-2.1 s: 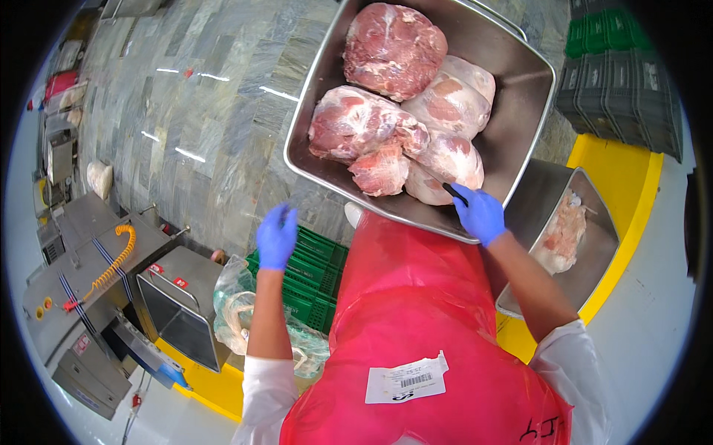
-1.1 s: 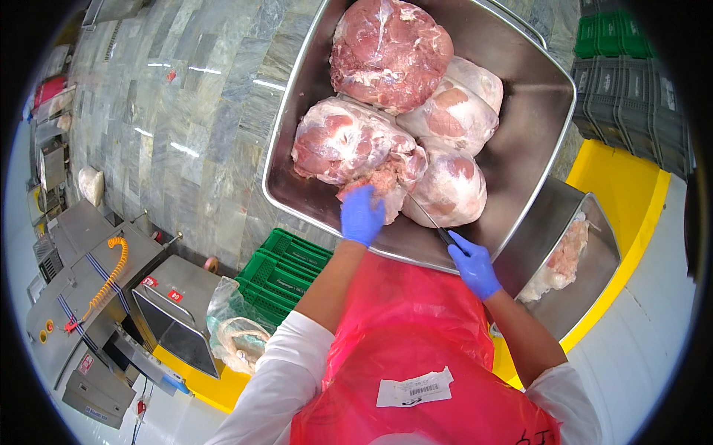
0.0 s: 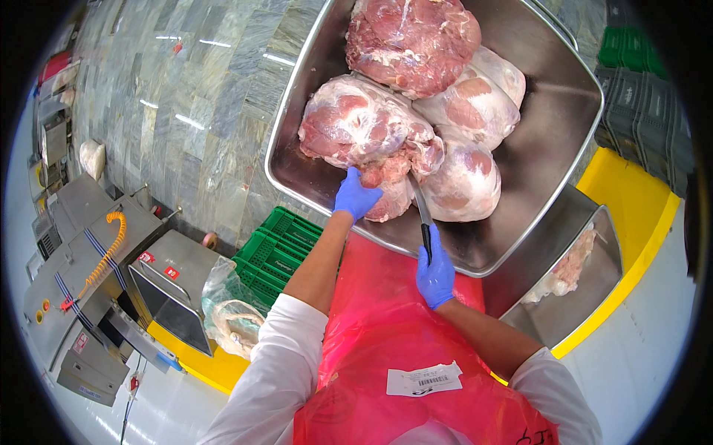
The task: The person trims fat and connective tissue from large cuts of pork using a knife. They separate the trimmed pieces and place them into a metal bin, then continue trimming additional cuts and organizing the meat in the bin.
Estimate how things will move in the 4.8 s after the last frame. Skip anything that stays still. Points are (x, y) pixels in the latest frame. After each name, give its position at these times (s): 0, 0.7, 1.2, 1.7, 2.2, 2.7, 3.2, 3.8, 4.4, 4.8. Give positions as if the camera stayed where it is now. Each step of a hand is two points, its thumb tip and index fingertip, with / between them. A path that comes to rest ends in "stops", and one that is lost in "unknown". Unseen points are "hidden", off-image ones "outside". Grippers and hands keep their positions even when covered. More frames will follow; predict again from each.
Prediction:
black-handled knife: (423, 214) (449, 199) (436, 193) (435, 179) (435, 131) (443, 188) (458, 201) (469, 200) (457, 212) (447, 199)
large pork cut with a loose flap: (368, 136) (362, 134) (360, 128) (361, 125) (353, 129) (360, 127) (361, 126) (367, 125) (366, 131) (364, 131)
left hand: (379, 192)/(358, 173) (385, 177)/(367, 165) (396, 160)/(377, 148) (396, 170)/(380, 155) (398, 171)/(378, 158) (388, 172)/(377, 157) (402, 179)/(377, 160) (409, 163)/(396, 150) (397, 183)/(399, 168) (404, 188)/(407, 175)
right hand: (423, 250)/(437, 225) (477, 232)/(474, 208) (442, 224)/(449, 202) (456, 196)/(449, 181) (457, 131)/(456, 127) (450, 215)/(460, 211) (474, 236)/(486, 230) (484, 240)/(493, 218) (470, 239)/(475, 211) (461, 226)/(457, 202)

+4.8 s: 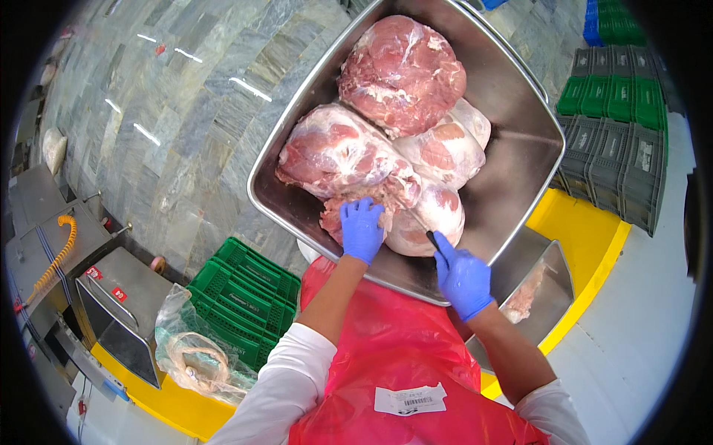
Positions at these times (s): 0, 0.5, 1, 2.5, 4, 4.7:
black-handled knife: (427, 231) (435, 238) (414, 239) (411, 245) (391, 250) (426, 251)
left hand: (376, 223)/(380, 210) (369, 236)/(374, 219) (361, 236)/(363, 218) (361, 242)/(365, 226) (354, 236)/(351, 206) (356, 234)/(353, 204)
right hand: (439, 257)/(437, 235) (450, 261)/(447, 239) (425, 266)/(424, 245) (419, 266)/(419, 244) (394, 288)/(404, 263) (446, 286)/(447, 260)

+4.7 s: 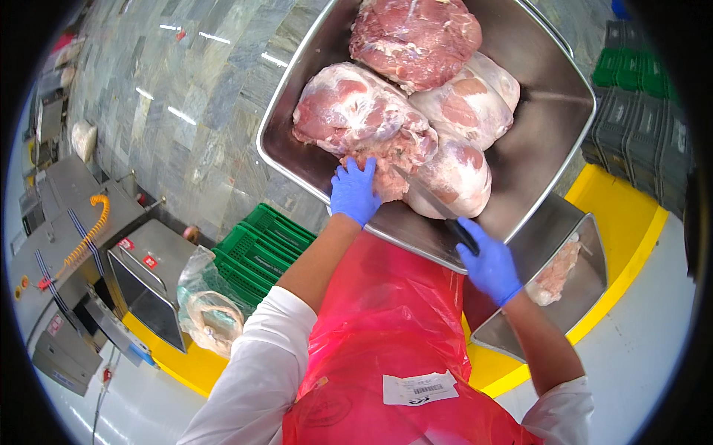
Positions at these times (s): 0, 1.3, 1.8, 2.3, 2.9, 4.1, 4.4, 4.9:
black-handled knife: (441, 209) (424, 134) (447, 140) (432, 133) (458, 193) (426, 195) stops
left hand: (373, 193)/(369, 161) (376, 182)/(375, 160) (373, 188)/(373, 162) (377, 180)/(366, 162) (373, 147)/(367, 154) (377, 187)/(369, 169) (375, 185)/(366, 167) (385, 198)/(363, 165)
right hand: (463, 250)/(464, 221) (460, 128)/(459, 119) (478, 140)/(488, 131) (469, 152)/(478, 150) (489, 220)/(488, 204) (438, 226)/(438, 201) (443, 224)/(443, 203) (449, 227)/(447, 202)

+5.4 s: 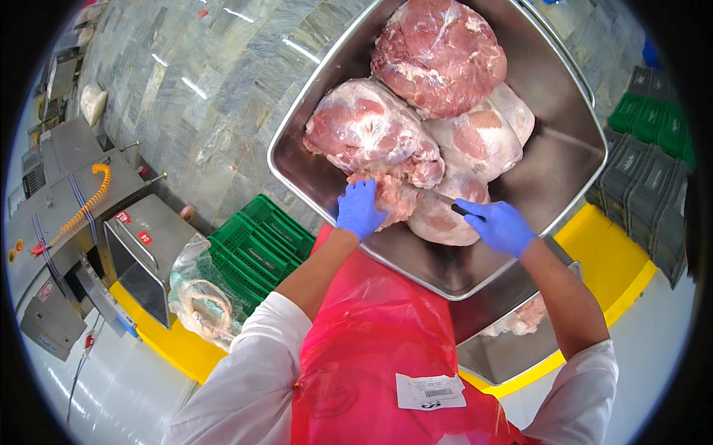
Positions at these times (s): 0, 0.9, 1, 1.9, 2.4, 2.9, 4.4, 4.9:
black-handled knife: (450, 204) (446, 219) (451, 217) (396, 142) (396, 213) (396, 221) hidden (385, 213)
left hand: (384, 213)/(373, 187) (380, 199)/(364, 180) (383, 206)/(368, 185) (385, 209)/(380, 196) (377, 160)/(373, 121) (389, 152)/(393, 109) (309, 125)/(279, 108) (310, 122)/(280, 106)
right hand: (467, 221)/(458, 205) (463, 245)/(459, 220) (476, 247)/(470, 222) (412, 125)/(407, 123) (410, 264)/(415, 232) (392, 275)/(408, 245) (361, 199)/(368, 196) (380, 258)/(396, 223)

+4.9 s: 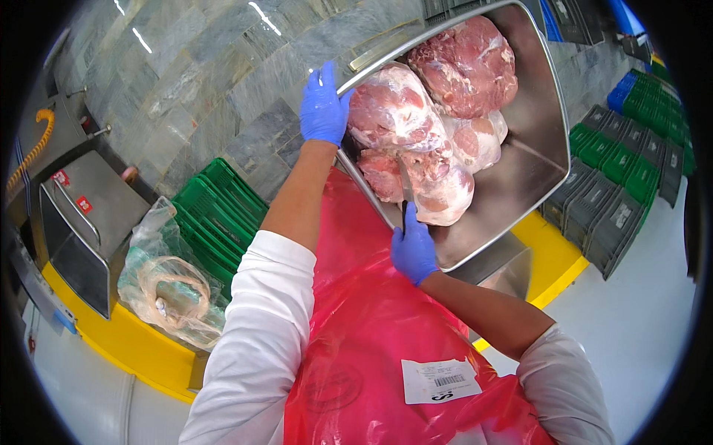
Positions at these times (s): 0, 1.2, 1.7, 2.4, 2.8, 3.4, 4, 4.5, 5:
black-handled knife: (407, 191) (448, 177) (446, 164) (421, 123) (434, 121) (447, 158) (443, 170) (440, 165) (435, 168)
left hand: (352, 90)/(324, 64) (335, 91)/(310, 68) (336, 93)/(313, 71) (340, 92)/(314, 69) stops
right hand: (397, 232)/(416, 202) (467, 200)/(462, 183) (479, 186)/(465, 172) (430, 114)/(424, 103) (446, 112)/(458, 111) (474, 171)/(482, 165) (466, 187)/(475, 185) (462, 178)/(473, 174) (451, 183)/(462, 181)

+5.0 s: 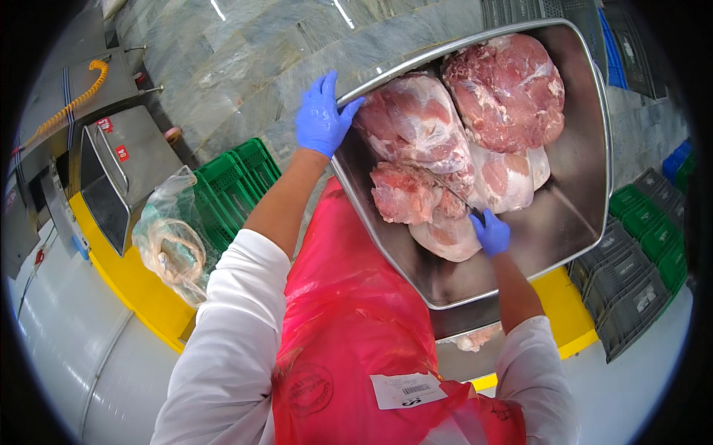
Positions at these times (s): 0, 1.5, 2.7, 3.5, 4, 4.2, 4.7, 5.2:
black-handled knife: (459, 197) (457, 192) (470, 249) (447, 235) (440, 250) (456, 247) (438, 241) (433, 240)
left hand: (361, 100)/(332, 74) (355, 97)/(327, 73) (417, 174)/(408, 170) (386, 167)/(378, 168) (388, 166)/(380, 168) (387, 165)/(381, 167) (385, 163)/(380, 165) (383, 156)/(378, 159)
right hand: (472, 217)/(485, 217) (468, 210)/(479, 209) (473, 284)/(478, 285) (444, 269)/(454, 247) (435, 291)/(446, 271) (460, 276)/(464, 255) (433, 270)/(441, 254) (426, 274)/(429, 258)

